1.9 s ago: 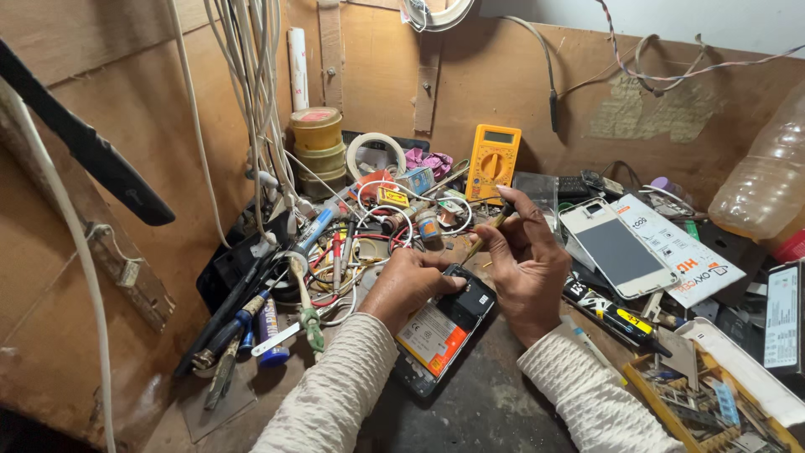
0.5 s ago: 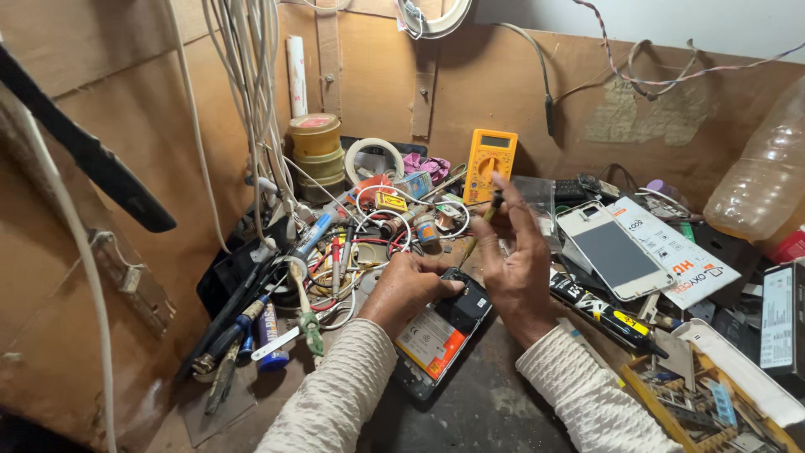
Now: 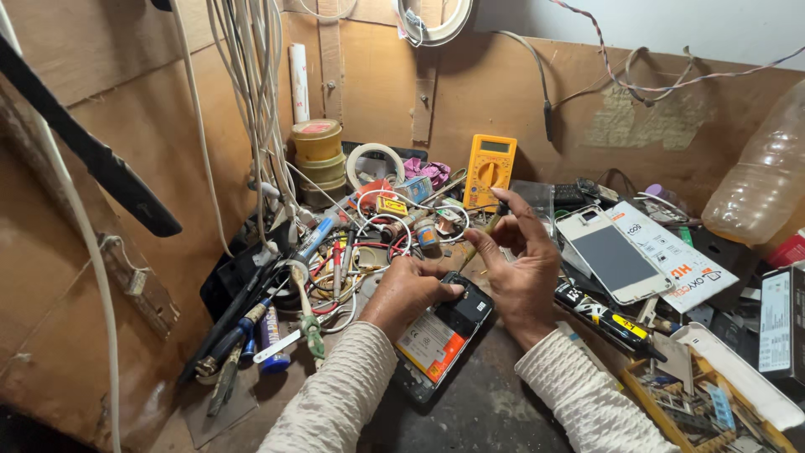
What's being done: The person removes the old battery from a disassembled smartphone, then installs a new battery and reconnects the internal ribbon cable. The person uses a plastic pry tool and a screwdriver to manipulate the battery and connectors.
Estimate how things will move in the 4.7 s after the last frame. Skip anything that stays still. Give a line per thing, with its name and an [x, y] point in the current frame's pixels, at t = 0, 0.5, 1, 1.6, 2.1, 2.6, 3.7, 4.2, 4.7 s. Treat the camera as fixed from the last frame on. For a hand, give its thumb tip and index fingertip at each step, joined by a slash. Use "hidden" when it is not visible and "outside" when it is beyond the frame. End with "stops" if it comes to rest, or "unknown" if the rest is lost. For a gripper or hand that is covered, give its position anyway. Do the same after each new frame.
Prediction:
opened black smartphone: [439, 341] [440, 342] [436, 342] [434, 342] [433, 343] [437, 341] [436, 338] [438, 329] [449, 299]
yellow and orange phone battery: [430, 346] [431, 347] [428, 345] [426, 346] [427, 347] [428, 346] [427, 345] [433, 339] [449, 311]
thin brass screwdriver: [481, 240] [502, 232] [483, 266] [476, 266] [466, 265] [514, 275] [530, 251] [560, 231] [549, 240]
black motherboard cover plate: [467, 306] [468, 307] [463, 310] [462, 314] [461, 315] [467, 308] [465, 302] [460, 287] [456, 256]
left hand: [459, 290]/[462, 281] [459, 290]/[465, 284] [461, 295]/[468, 276] [461, 297]/[472, 277] [460, 298]/[466, 277] [462, 294]/[465, 285] [454, 287]/[452, 294] [443, 306]/[453, 269] [447, 276]/[440, 235]
right hand: [469, 232]/[496, 185] [495, 233]/[497, 205] [469, 275]/[473, 264] [469, 276]/[473, 268] [472, 279]/[475, 259] [504, 284]/[511, 275] [513, 249]/[516, 241] [542, 218]/[543, 227] [552, 215]/[546, 236]

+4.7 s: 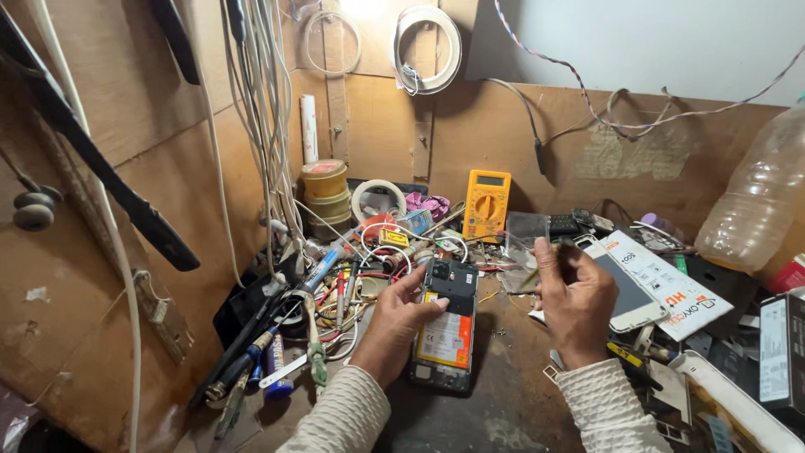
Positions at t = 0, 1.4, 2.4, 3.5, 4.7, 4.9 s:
thin brass screwdriver: [538, 269] [490, 296] [475, 292] [537, 276] [524, 288] [525, 288]
black motherboard cover plate: [452, 286] [443, 288] [444, 282] [511, 269] [507, 289] [507, 288]
left hand: [442, 305]/[437, 266] [437, 315]/[423, 263] [442, 307]/[433, 266] [438, 303]/[440, 277] [431, 306]/[433, 278] [415, 281]/[441, 289]
right hand: [539, 246]/[536, 266] [464, 310]/[468, 300] [462, 294]/[465, 284] [520, 268]/[530, 264] [502, 307]/[523, 297] [500, 302]/[523, 295]

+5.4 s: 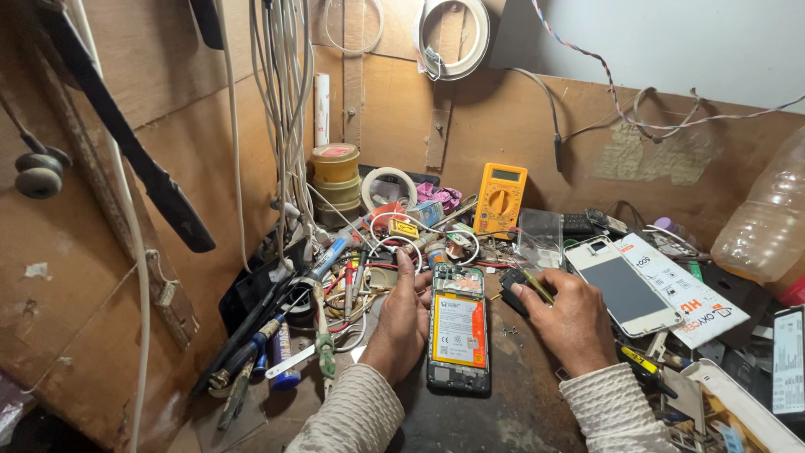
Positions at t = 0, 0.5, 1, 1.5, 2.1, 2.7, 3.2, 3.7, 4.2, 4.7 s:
opened black smartphone: [458, 330] [459, 328] [460, 328] [456, 244] [460, 287] [467, 298] [465, 295] [463, 296] [463, 294] [473, 302]
yellow and orange phone battery: [459, 330] [460, 332] [461, 330] [458, 243] [461, 288] [470, 303] [467, 299] [467, 300] [465, 298] [474, 306]
thin brass screwdriver: [540, 288] [531, 279] [536, 272] [562, 265] [544, 273] [527, 274] [516, 275] [532, 266] [531, 273] [533, 272]
left hand: [399, 254]/[448, 271] [448, 295]/[455, 280] [450, 298]/[460, 277] [411, 222]/[439, 203] [403, 246]/[468, 243] [421, 249]/[472, 250] [419, 248]/[468, 247] [418, 247]/[473, 250] [410, 250]/[467, 248] [428, 250]/[481, 257]
right hand: [517, 289]/[533, 287] [516, 278]/[521, 277] [520, 267]/[518, 278] [546, 252]/[540, 264] [523, 262]/[523, 275] [505, 274]/[499, 285] [501, 278]/[496, 286] [521, 272]/[512, 269] [508, 274]/[495, 275] [513, 272]/[503, 266]

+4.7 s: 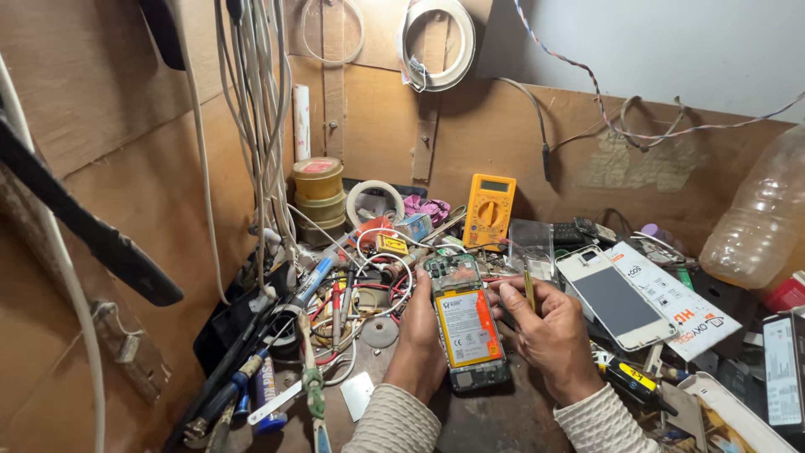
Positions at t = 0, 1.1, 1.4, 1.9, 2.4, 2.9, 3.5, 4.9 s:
opened black smartphone: [467, 322] [472, 330] [474, 332] [474, 333] [473, 332] [472, 333] [471, 329] [456, 282]
thin brass screwdriver: [528, 291] [518, 294] [519, 293] [520, 294] [522, 293] [531, 286] [583, 356] [545, 374]
left hand: [418, 270]/[473, 274] [432, 276]/[478, 283] [436, 276]/[481, 282] [435, 276]/[479, 284] [433, 276]/[477, 285] [432, 279]/[483, 288] [427, 276]/[481, 287] [430, 281]/[473, 289]
right hand: [508, 291]/[497, 285] [496, 293]/[486, 293] [497, 293]/[488, 292] [499, 293]/[490, 294] [498, 291]/[489, 295] [514, 283]/[502, 291] [585, 369]/[594, 356] [374, 345]/[378, 329]

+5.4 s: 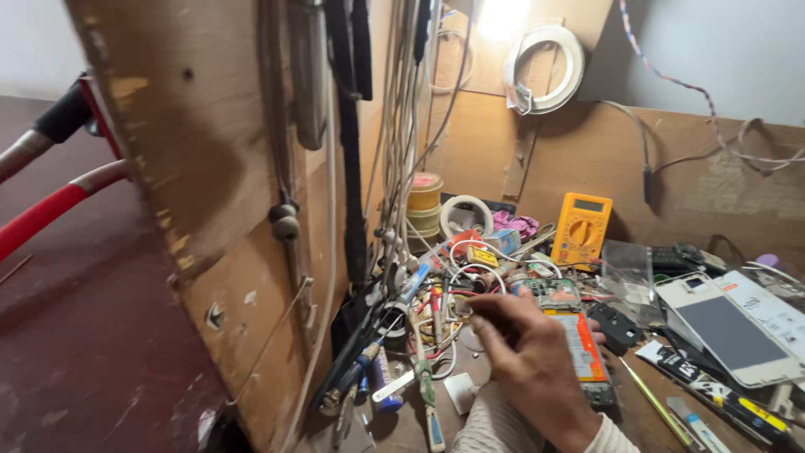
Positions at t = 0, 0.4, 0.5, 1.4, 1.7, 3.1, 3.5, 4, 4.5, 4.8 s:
opened black smartphone: [572, 342] [558, 327] [555, 331] [561, 337] [554, 331] [555, 335] [550, 326] stops
yellow and orange phone battery: [577, 346] [559, 331] [557, 333] [562, 340] [555, 333] [556, 336] [553, 329] [547, 324] stops
flat metal pry blade: [696, 425] [696, 425] [696, 425] [696, 425] [705, 421] [635, 293] [626, 312] [616, 325] [620, 333] [621, 336]
left hand: [514, 302]/[560, 316] [512, 286]/[570, 299] [510, 284]/[566, 296] [527, 289]/[560, 293] [517, 284]/[548, 283] [513, 283]/[549, 286] [504, 284]/[542, 284] [491, 280]/[523, 276] stops
right hand: [479, 327]/[474, 311] [566, 371]/[560, 358] [592, 384]/[584, 370] [705, 437]/[734, 435] [699, 434]/[733, 440] [619, 298]/[619, 307] [609, 321]/[614, 307] [598, 329]/[604, 314] [595, 332]/[602, 316] [593, 333]/[599, 319]

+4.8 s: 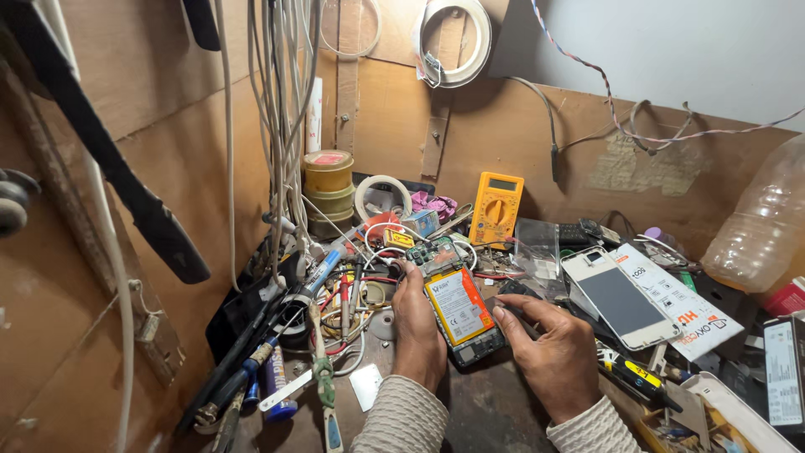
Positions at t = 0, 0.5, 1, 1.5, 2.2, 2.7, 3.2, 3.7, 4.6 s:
yellow and orange phone battery: [459, 306] [460, 308] [461, 310] [464, 309] [468, 311] [544, 274] [533, 295] [551, 277] [547, 265]
flat metal pry blade: [518, 317] [513, 321] [513, 319] [515, 315] [529, 310] [608, 294] [591, 296] [615, 297] [603, 296]
left hand: [402, 263]/[438, 258] [410, 265]/[446, 257] [413, 264]/[448, 260] [413, 266]/[449, 260] [420, 269]/[452, 267] [411, 264]/[450, 262] [412, 265]/[450, 264] [426, 271]/[454, 266] [465, 284]/[465, 269]
right hand: [498, 314]/[504, 299] [497, 314]/[500, 303] [496, 315]/[492, 309] [505, 315]/[498, 311] [491, 317]/[490, 319] [567, 288]/[569, 294] [554, 302]/[563, 308] [577, 289]/[579, 299] [563, 288]/[557, 279]

